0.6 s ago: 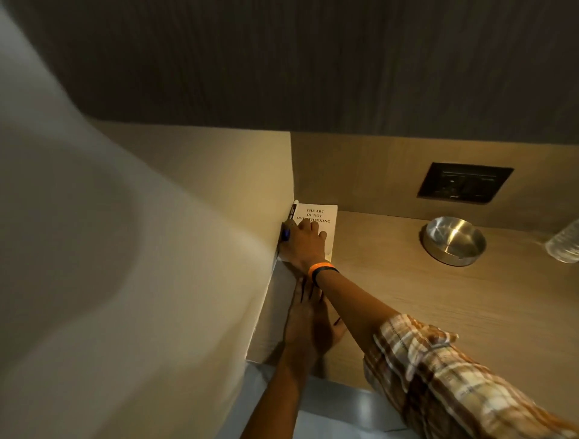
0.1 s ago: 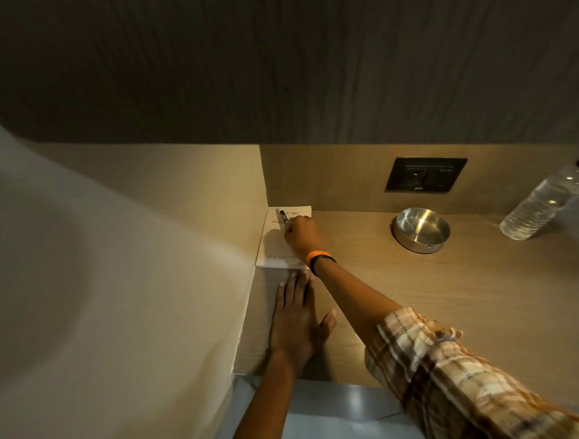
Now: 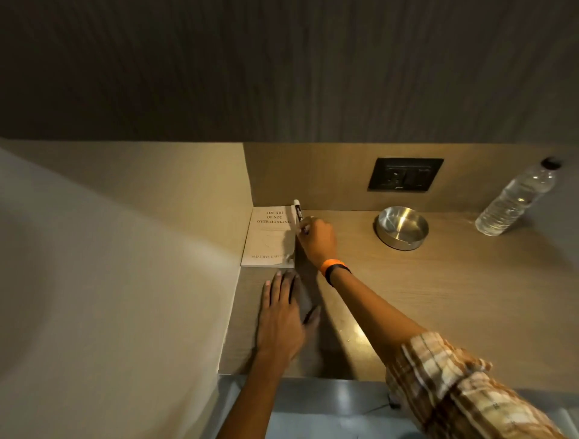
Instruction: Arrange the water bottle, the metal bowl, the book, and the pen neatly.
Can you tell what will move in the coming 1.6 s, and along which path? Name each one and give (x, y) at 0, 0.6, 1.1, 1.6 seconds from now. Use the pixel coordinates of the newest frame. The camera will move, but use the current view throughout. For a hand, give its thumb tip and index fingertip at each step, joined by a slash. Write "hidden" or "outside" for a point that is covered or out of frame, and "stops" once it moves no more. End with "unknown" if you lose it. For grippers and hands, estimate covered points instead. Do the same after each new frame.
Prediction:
white marker pen with blue cap: (300, 216) (322, 240) (332, 234) (331, 232)
right hand: (306, 233)/(302, 230) (331, 227)/(337, 222) (326, 243)/(335, 242) (326, 241)/(335, 235)

